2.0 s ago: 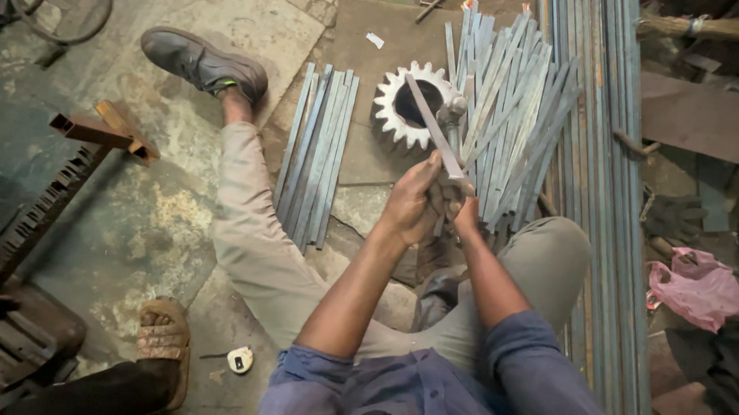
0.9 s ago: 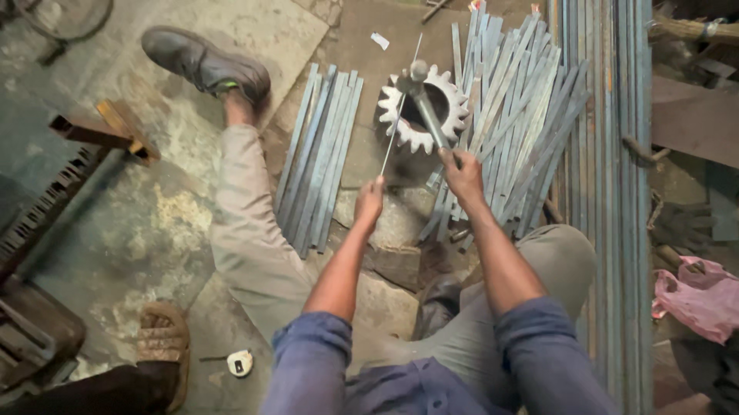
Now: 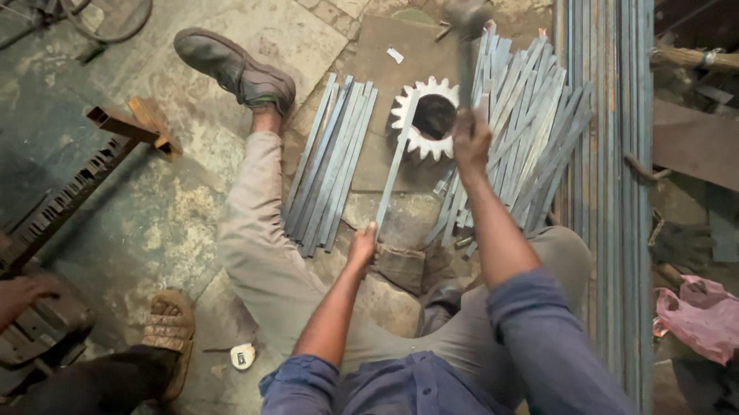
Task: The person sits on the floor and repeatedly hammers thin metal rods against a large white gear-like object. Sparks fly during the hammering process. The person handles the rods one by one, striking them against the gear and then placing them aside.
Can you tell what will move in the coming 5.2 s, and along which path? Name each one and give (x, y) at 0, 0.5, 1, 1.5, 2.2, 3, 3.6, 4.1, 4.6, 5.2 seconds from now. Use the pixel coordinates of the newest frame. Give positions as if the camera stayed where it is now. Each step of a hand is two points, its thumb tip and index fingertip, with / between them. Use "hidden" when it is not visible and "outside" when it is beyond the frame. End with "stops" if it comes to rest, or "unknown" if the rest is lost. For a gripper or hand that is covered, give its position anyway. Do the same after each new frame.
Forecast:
metal-handled hammer: (465, 67) (442, 200) (340, 254) (340, 254) (340, 254) (404, 234) (413, 236) (429, 243) (435, 249) (426, 243)
flat grey metal strip: (396, 164) (417, 139) hidden hidden hidden hidden hidden hidden hidden hidden
flat grey metal strip: hidden hidden hidden hidden hidden hidden hidden (340, 148) (354, 159) (341, 152)
left hand: (372, 223)/(377, 241) (391, 203)/(391, 208) (393, 152)/(389, 158) (324, 157)/(322, 168) (328, 173)/(320, 180) (314, 184)/(297, 178) (314, 195)/(308, 191) (343, 202)/(332, 194) (361, 203)/(342, 192) (346, 218)/(336, 210)
right hand: (462, 113)/(458, 114) (440, 222)/(431, 237) (407, 316)/(380, 296) (416, 373)/(371, 379) (398, 384)/(351, 380) (401, 257)/(399, 239) (404, 255)/(407, 246) (424, 250)/(422, 233) (425, 251)/(424, 231) (435, 267)/(432, 243)

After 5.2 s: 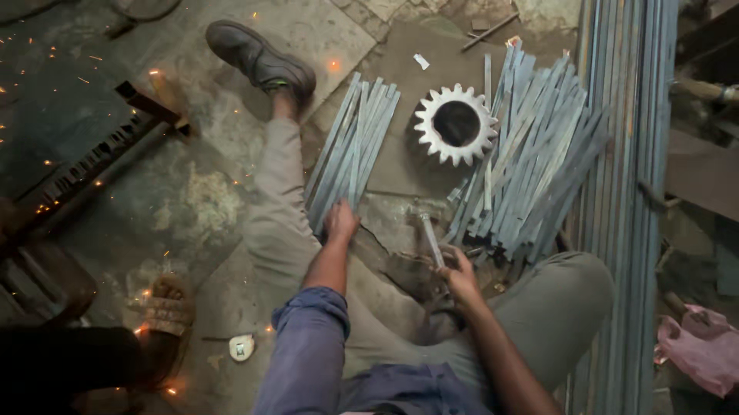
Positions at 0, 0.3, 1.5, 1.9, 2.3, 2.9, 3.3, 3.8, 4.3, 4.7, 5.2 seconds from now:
metal-handled hammer: (434, 247) (430, 250) (487, 127) (495, 149) (560, 88) (496, 156) (497, 146) (496, 146) (530, 143) (550, 139) (529, 139)
flat grey metal strip: (356, 148) (356, 150) (430, 164) (430, 153) (435, 158) (457, 171) (506, 130) (513, 127) (470, 134) (483, 111) (463, 152)
left hand: (354, 214)/(345, 204) (356, 215)/(347, 206) (394, 223)/(392, 233) (396, 216)/(396, 224) (400, 223)/(399, 230) (433, 224)/(443, 225) (494, 172)/(512, 183) (499, 164)/(525, 177) (456, 190)/(456, 195) (451, 174)/(449, 184) (430, 210)/(427, 219)
right hand: (440, 272)/(439, 248) (436, 270)/(437, 249) (493, 165)/(492, 172) (489, 187)/(489, 197) (531, 142)/(519, 140) (484, 195)/(488, 204) (477, 207)/(481, 198) (481, 204)/(478, 203) (524, 190)/(500, 208) (531, 189)/(513, 197) (519, 187)/(503, 201)

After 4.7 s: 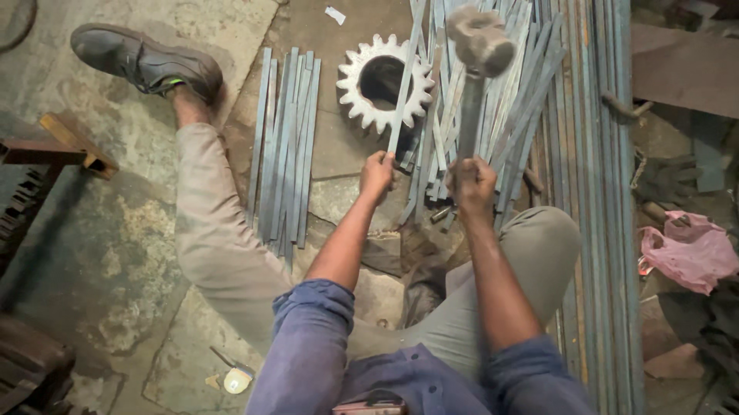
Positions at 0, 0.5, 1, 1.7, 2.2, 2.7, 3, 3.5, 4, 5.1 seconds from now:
metal-handled hammer: (472, 104) (455, 103) (457, 89) (438, 135) (435, 138) (432, 132) (434, 133) (459, 120) (437, 123) (435, 123)
flat grey metal strip: (405, 78) (398, 128) (397, 146) (409, 88) (382, 134) (396, 147) (406, 129) (392, 127) (397, 132) (409, 144)
left hand: (391, 155)/(393, 165) (381, 197)/(381, 206) (376, 219)/(376, 228) (386, 193)/(390, 201) (369, 193)/(373, 206) (392, 194)/(404, 197) (400, 154)/(415, 161) (378, 196)/(388, 214) (380, 201)/(386, 222) (404, 195)/(417, 203)
right hand: (467, 162)/(453, 171) (458, 157)/(447, 174) (462, 147)/(448, 162) (444, 169)/(440, 191) (439, 175)/(437, 198) (436, 176)/(432, 198) (440, 178)/(434, 198) (459, 173)/(449, 186) (443, 159)/(439, 171) (444, 163)/(437, 182)

